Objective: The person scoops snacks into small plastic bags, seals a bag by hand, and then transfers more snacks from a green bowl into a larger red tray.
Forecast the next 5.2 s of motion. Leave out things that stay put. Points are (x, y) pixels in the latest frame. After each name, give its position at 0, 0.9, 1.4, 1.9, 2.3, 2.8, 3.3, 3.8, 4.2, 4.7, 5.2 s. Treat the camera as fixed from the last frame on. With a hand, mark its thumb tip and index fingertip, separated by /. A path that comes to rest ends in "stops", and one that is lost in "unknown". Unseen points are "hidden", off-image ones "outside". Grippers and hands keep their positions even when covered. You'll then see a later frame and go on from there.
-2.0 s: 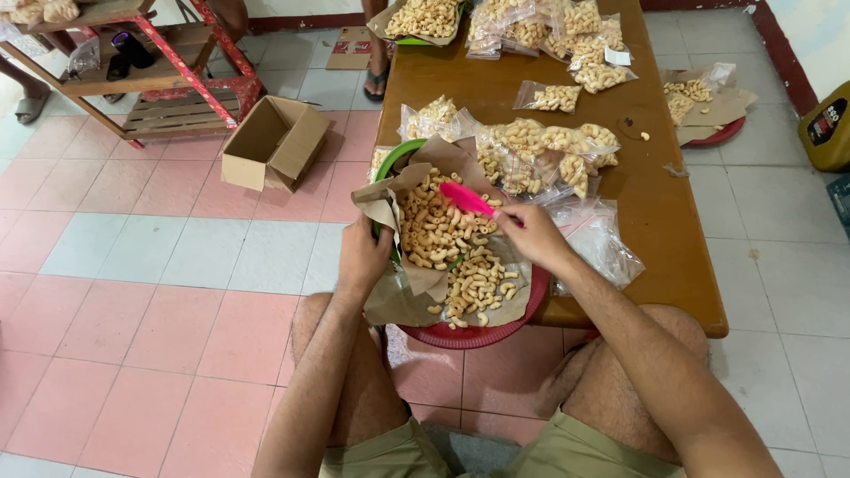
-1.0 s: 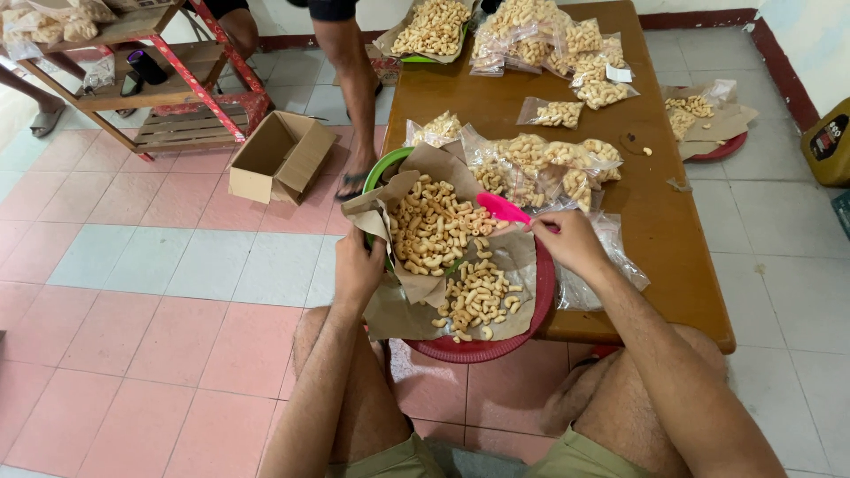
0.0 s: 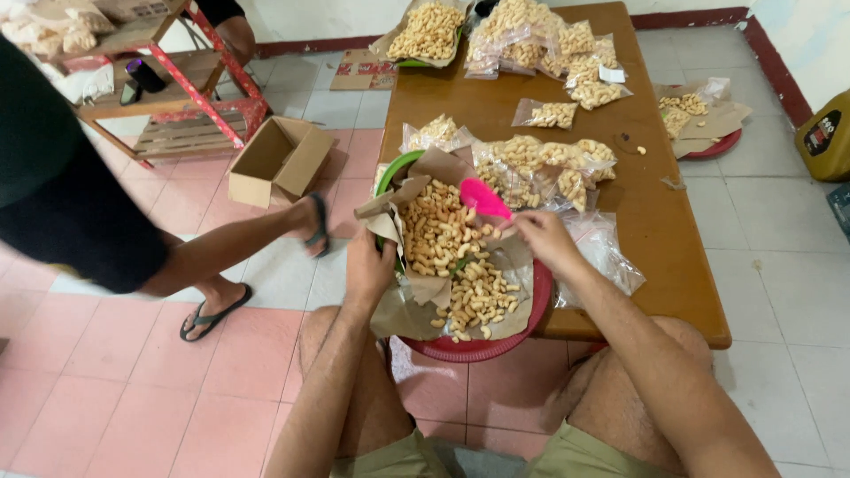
pink plastic spoon: (490, 203) (491, 207) (495, 196) (473, 210) (471, 216) (487, 209) (479, 202) (454, 214) (472, 208) (480, 199) (449, 220)
right hand: (518, 223)/(510, 227) (507, 230)/(505, 231) (513, 218)/(507, 223) (499, 228)/(492, 235) (491, 238)/(483, 245) (505, 231)/(500, 239) (500, 223)/(495, 231) (478, 227)/(475, 239) (489, 232)/(485, 236) (500, 215)/(494, 225) (478, 232)/(480, 248)

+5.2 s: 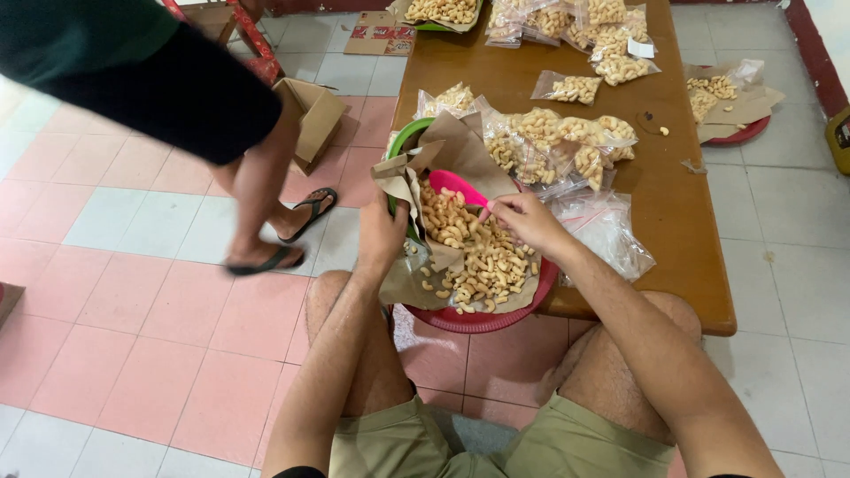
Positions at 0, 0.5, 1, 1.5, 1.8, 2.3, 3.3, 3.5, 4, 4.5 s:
green bowl lined with brown paper: (440, 183) (445, 184) (435, 176) (430, 176) (439, 176) (422, 166) (428, 156) stops
pink plastic spoon: (462, 190) (460, 198) (492, 182) (471, 189) (463, 205) (470, 210) (468, 202) (489, 187) (486, 186) (462, 200)
right hand: (491, 203)/(492, 220) (483, 219)/(477, 227) (507, 207)/(502, 213) (498, 209)/(492, 218) (483, 228)/(478, 233) (498, 225)/(494, 226) (491, 220)/(484, 225) (508, 205)/(503, 210) (503, 209)/(501, 214) (492, 213)/(486, 226)

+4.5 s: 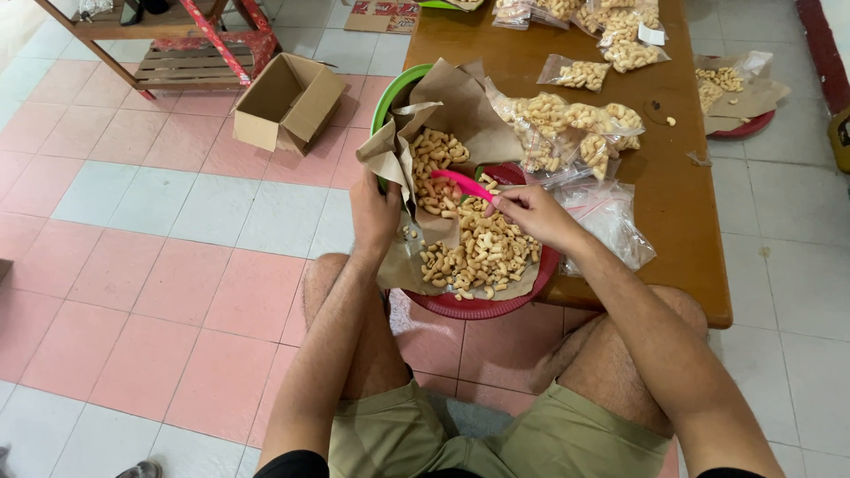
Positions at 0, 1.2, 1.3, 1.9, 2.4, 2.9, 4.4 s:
green bowl lined with brown paper: (429, 133) (441, 134) (442, 133) (454, 150) (451, 148) (460, 149) (464, 146)
pink plastic spoon: (467, 185) (463, 205) (470, 201) (507, 162) (506, 159) (502, 160) (493, 166)
left hand: (391, 176)/(386, 173) (399, 178)/(399, 161) (397, 179)/(398, 159) (411, 186)/(408, 171) (410, 182)/(407, 165) (418, 183)/(414, 183) (421, 180)/(417, 186)
right hand: (498, 199)/(491, 212) (492, 218)/(481, 219) (503, 214)/(489, 218) (524, 176)/(519, 163) (543, 182)/(535, 183) (520, 179)/(519, 177) (519, 182)/(519, 172)

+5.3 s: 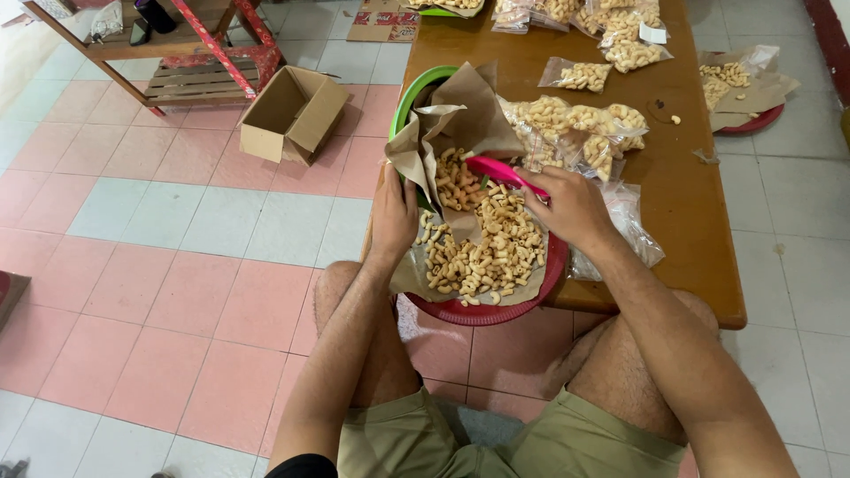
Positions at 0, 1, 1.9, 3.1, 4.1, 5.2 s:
green bowl lined with brown paper: (445, 138) (436, 122) (445, 122) (471, 165) (467, 135) (461, 149)
pink plastic spoon: (501, 173) (506, 182) (480, 187) (562, 84) (563, 101) (525, 177)
left hand: (406, 174)/(408, 173) (395, 183)/(396, 161) (401, 187)/(400, 163) (408, 191)/(418, 167) (413, 181)/(399, 161) (418, 198)/(391, 144)
right hand: (524, 195)/(516, 179) (533, 192)/(521, 178) (506, 206)/(493, 193) (530, 154)/(561, 141) (551, 138)/(554, 146) (531, 163)/(554, 180)

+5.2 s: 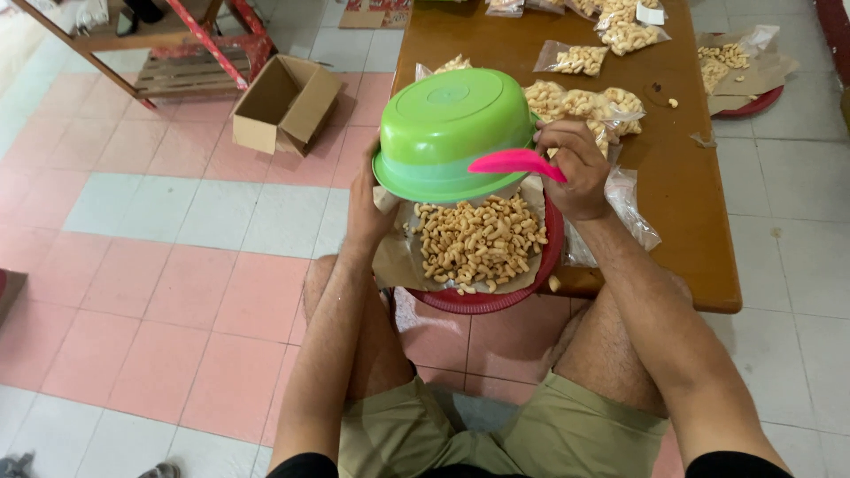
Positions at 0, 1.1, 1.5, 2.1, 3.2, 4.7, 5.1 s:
green bowl lined with brown paper: (454, 135) (472, 173) (569, 157) (734, 160) (671, 175) stops
pink plastic spoon: (518, 162) (558, 74) (690, 74) outside (576, 198) (495, 148) (518, 143)
small clear zip bag: hidden hidden hidden hidden hidden (483, 191) (500, 184)
left hand: (410, 186)/(382, 131) (425, 175)/(413, 172) (488, 131)/(482, 136) (433, 142)/(423, 142) (467, 174)/(453, 165) (481, 196)/(489, 206) (494, 203)/(504, 185)
right hand: (524, 148)/(548, 165) (531, 146)/(564, 138) (641, 144)/(652, 136) (779, 207)/(789, 185) (594, 244)/(604, 239) (463, 210)/(488, 215) (484, 201)/(510, 222)

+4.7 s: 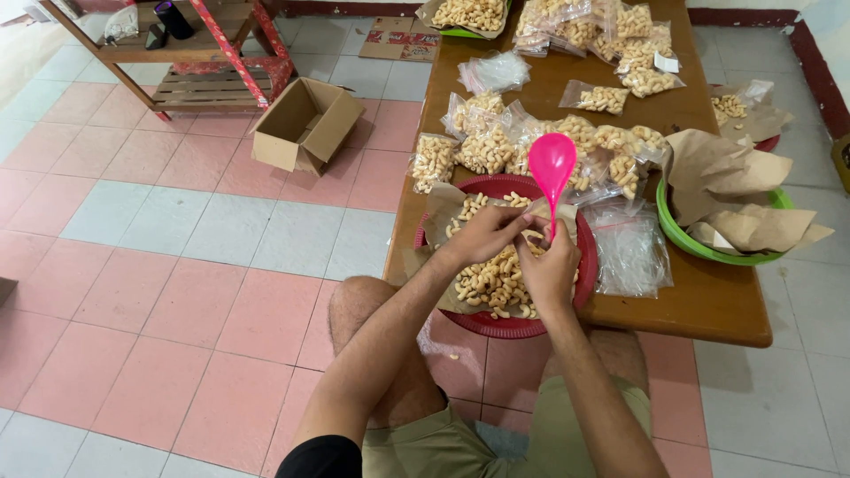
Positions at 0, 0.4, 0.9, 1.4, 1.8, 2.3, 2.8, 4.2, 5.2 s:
pink plastic spoon: (552, 175) (573, 172) (602, 183) (583, 173) (607, 167) (544, 231) (518, 238) (526, 258) (552, 251)
small clear zip bag: (538, 215) (553, 210) (555, 224) (541, 228) (501, 211) (495, 212) (486, 231) (511, 257) (480, 224)
left hand: (538, 220)/(541, 230) (551, 227)/(556, 211) (536, 229)/(542, 229) (540, 282)/(553, 182) (516, 233)/(512, 181) (516, 234)/(507, 181) (501, 257)/(504, 205) (529, 276)/(534, 239) (486, 252)/(480, 214)
right hand: (515, 233)/(542, 239) (533, 226)/(562, 247) (552, 223)/(583, 244) (542, 224)/(574, 231) (609, 229)/(590, 239) (578, 274)/(565, 254) (551, 271)/(540, 256) (544, 274)/(534, 264) (574, 267)/(567, 263)

